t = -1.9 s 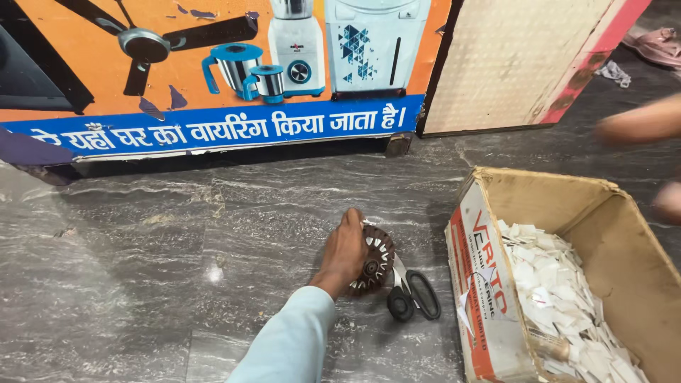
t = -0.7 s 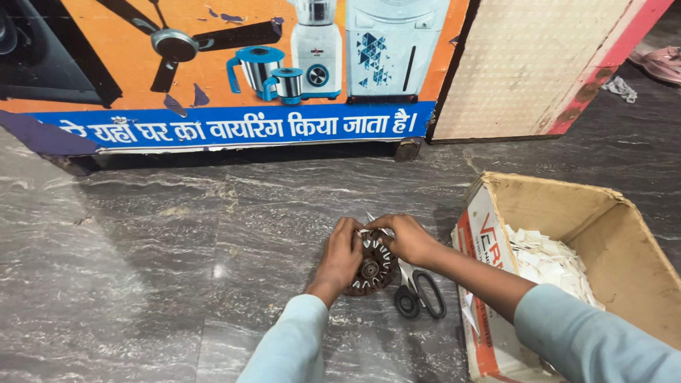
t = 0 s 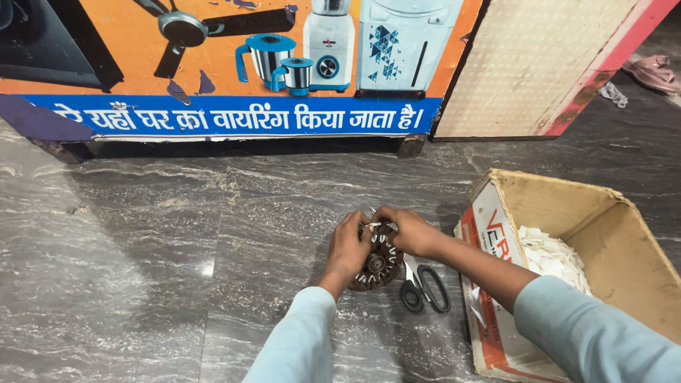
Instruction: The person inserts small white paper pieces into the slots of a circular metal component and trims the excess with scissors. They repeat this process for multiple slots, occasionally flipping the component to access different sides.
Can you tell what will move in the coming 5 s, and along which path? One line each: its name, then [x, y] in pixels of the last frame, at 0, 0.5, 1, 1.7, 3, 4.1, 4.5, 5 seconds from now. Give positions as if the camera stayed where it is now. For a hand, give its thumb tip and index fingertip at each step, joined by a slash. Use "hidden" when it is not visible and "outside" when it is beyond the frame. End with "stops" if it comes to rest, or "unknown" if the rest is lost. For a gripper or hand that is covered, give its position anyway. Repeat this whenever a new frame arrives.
round brown slotted metal stator: [376, 260] [376, 260] [376, 261] [373, 263] [374, 261] [335, 244] stops
small white paper piece: [372, 224] [374, 225] [374, 226] [367, 226] hidden hidden [362, 224] [348, 212]
left hand: [371, 227]/[365, 224] [373, 229]/[369, 223] [372, 230]/[373, 221] [357, 225]/[365, 222] [358, 242]/[357, 225] [320, 233]/[308, 216] [327, 227]/[315, 208] [331, 204]/[345, 213]
right hand: [389, 238]/[375, 219] [417, 248]/[396, 221] [419, 253]/[390, 231] [374, 232]/[373, 223] [370, 223]/[364, 220] [390, 241]/[384, 242] [370, 221]/[370, 210] [357, 211]/[354, 194]

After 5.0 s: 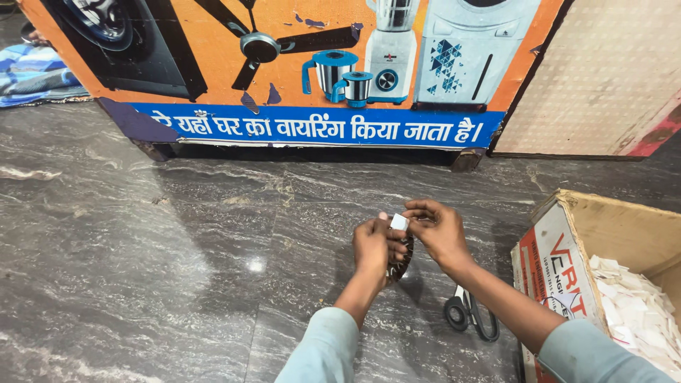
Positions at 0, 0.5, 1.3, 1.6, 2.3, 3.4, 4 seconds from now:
small white paper piece: [399, 222] [396, 221] [390, 231] [391, 234] [380, 241] [375, 229] [385, 230]
left hand: [384, 213]/[396, 224] [392, 226]/[389, 218] [385, 229]/[385, 225] [384, 231]/[383, 229] [375, 240]/[377, 235] [370, 237]/[364, 223] [377, 238]/[372, 225]
right hand: [409, 222]/[407, 205] [406, 224]/[402, 228] [400, 231]/[396, 224] [399, 233]/[392, 227] [385, 250]/[380, 235] [381, 228]/[382, 227] [388, 229]/[391, 228]

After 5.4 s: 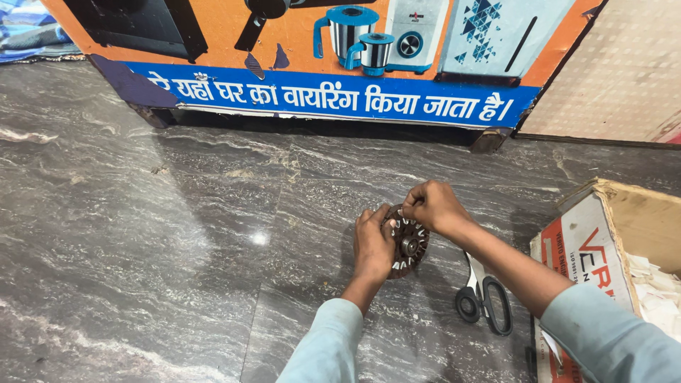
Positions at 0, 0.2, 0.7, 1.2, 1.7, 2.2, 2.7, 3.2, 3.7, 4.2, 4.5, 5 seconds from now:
round brown slotted metal stator: [402, 243] [403, 242] [401, 244] [401, 245] [396, 260] stops
black-handled scissors: [477, 285] [477, 285] [477, 285] [477, 285] [477, 285] [479, 280] [480, 280] [463, 275] stops
small white paper piece: [400, 212] [401, 212] [398, 215] [398, 216] [397, 221] [404, 219] [393, 220] [397, 227] [390, 229] [390, 234] [397, 233] [388, 222]
left hand: [392, 221]/[385, 204] [392, 222]/[386, 205] [388, 224]/[383, 207] [389, 225]/[383, 207] [395, 219]/[396, 215] [395, 215]/[397, 212] [387, 218]/[388, 214] [387, 228]/[391, 225] [380, 239]/[384, 232] [376, 242]/[380, 237] [385, 241]/[384, 232] [379, 219]/[381, 212]
right hand: [403, 212]/[406, 213] [403, 212]/[408, 213] [400, 214]/[402, 216] [401, 216]/[405, 217] [406, 217]/[406, 221] [463, 304]/[488, 270] [466, 309]/[489, 277] [409, 225]/[406, 236] [398, 230]/[393, 224] [393, 248]/[392, 227] [398, 240]/[398, 232] [395, 224]/[395, 223]

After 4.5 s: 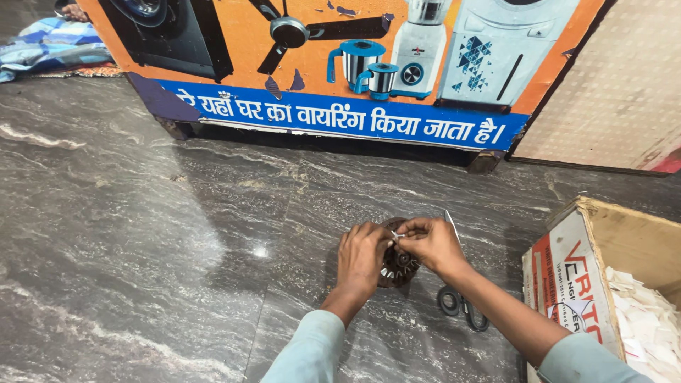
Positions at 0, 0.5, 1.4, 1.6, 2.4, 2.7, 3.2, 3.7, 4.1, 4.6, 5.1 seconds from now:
small white paper piece: [397, 235] [389, 227] [389, 224] [389, 224] [388, 225] [389, 226] [393, 225] [393, 233] [396, 238] stops
left hand: [386, 240]/[386, 233] [381, 224]/[383, 218] [382, 223]/[385, 217] [383, 223]/[386, 216] [382, 224]/[385, 216] [381, 224]/[382, 214] [384, 224]/[379, 220] [383, 232]/[384, 222] [387, 233]/[387, 228] [391, 235]/[392, 231] [390, 234]/[392, 231]
right hand: [398, 241]/[398, 235] [396, 228]/[396, 227] [396, 230]/[396, 222] [396, 226]/[394, 221] [394, 227]/[393, 226] [394, 229]/[394, 225] [394, 235]/[394, 221] [400, 227]/[398, 224] [405, 233]/[401, 232] [407, 236]/[404, 235] [406, 238]/[399, 231]

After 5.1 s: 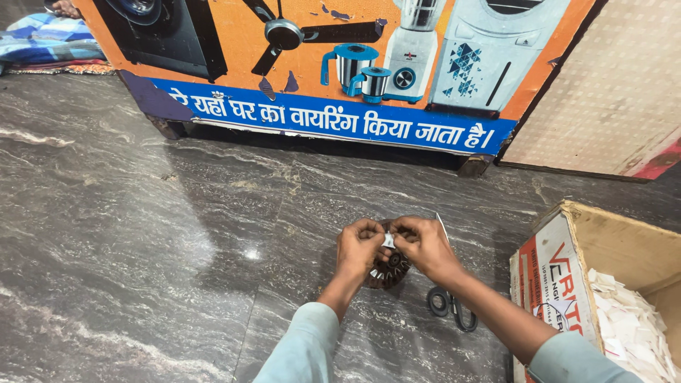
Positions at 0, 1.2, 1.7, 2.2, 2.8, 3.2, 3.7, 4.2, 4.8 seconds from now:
small white paper piece: [388, 240] [381, 229] stops
left hand: [381, 235]/[383, 231] [373, 229]/[372, 219] stops
right hand: [396, 238]/[390, 231] [390, 228]/[388, 225] stops

